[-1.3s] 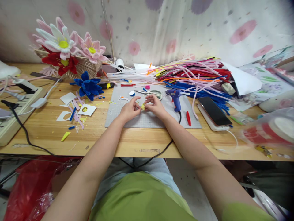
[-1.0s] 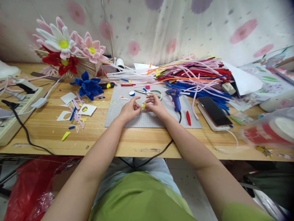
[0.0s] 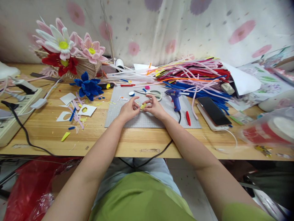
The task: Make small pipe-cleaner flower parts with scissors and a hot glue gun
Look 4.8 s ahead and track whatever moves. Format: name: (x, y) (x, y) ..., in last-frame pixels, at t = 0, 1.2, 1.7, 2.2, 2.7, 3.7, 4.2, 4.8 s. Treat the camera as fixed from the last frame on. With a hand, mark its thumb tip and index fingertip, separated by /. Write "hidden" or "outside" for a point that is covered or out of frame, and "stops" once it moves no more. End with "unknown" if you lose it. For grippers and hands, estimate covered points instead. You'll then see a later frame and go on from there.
left hand: (140, 110)/(140, 98) (143, 107)/(138, 95) (144, 107)/(137, 96) (143, 106)/(136, 95) (142, 105)/(135, 96) (141, 103)/(134, 96) stops

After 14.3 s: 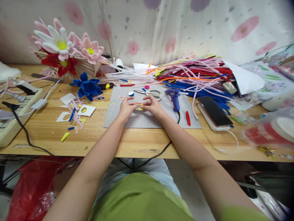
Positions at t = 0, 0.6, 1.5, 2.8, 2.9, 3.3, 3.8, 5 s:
blue hot glue gun: (174, 96) (174, 96) (174, 96) (174, 96) (175, 95) (179, 88) (152, 101) (151, 102)
tiny pale yellow flower part: (141, 104) (140, 104) (140, 103) (130, 102) (132, 103) (134, 105) stops
left hand: (141, 104)/(135, 98) (140, 104)/(131, 99) (141, 102)/(131, 98) (131, 100)/(123, 98) (132, 101)/(125, 98) (134, 104)/(128, 101) stops
right hand: (140, 107)/(144, 100) (140, 107)/(143, 100) (139, 107)/(144, 99) (177, 100)/(181, 100) unknown

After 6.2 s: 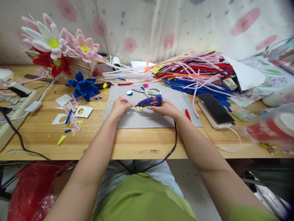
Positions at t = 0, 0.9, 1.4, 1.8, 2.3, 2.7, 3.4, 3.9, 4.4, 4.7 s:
blue hot glue gun: (151, 101) (151, 102) (160, 95) (182, 85) (176, 94) stops
tiny pale yellow flower part: (133, 106) (133, 105) (132, 104) (130, 102) (128, 100) (135, 103) (139, 103) (140, 105) stops
left hand: (134, 105)/(128, 102) (134, 105)/(128, 102) (133, 103)/(126, 100) (131, 101)/(123, 98) (129, 99)/(120, 97) (136, 102)/(127, 100) (139, 102)/(131, 99) (140, 102)/(136, 96) (131, 96)/(126, 96) (139, 105)/(132, 95)
right hand: (147, 108)/(150, 108) (147, 108)/(150, 108) (155, 101)/(159, 104) (174, 88)/(175, 95) (179, 85)/(189, 82) (145, 101)/(148, 93) (141, 105)/(141, 103) (142, 105)/(140, 99) (139, 109)/(139, 105) (140, 110)/(139, 107)

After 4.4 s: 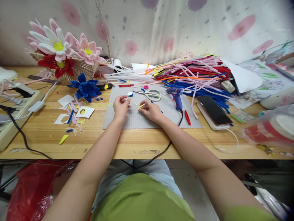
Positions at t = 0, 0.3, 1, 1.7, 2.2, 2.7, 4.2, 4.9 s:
tiny pale yellow flower part: (141, 106) (141, 107) (141, 107) (141, 106) (141, 107) (149, 100) (136, 103) (136, 104)
left hand: (132, 98)/(127, 97) (140, 106)/(133, 96) (141, 109)/(134, 97) (139, 104)/(136, 105) (139, 109)/(140, 109) (124, 95)/(123, 97) (135, 104)/(135, 105) (135, 104)/(136, 105)
right hand: (140, 110)/(140, 106) (140, 111)/(140, 107) (140, 111)/(141, 107) (142, 110)/(143, 107) (141, 110)/(142, 106) (149, 101)/(149, 99) (137, 103)/(140, 96) (137, 104)/(139, 96)

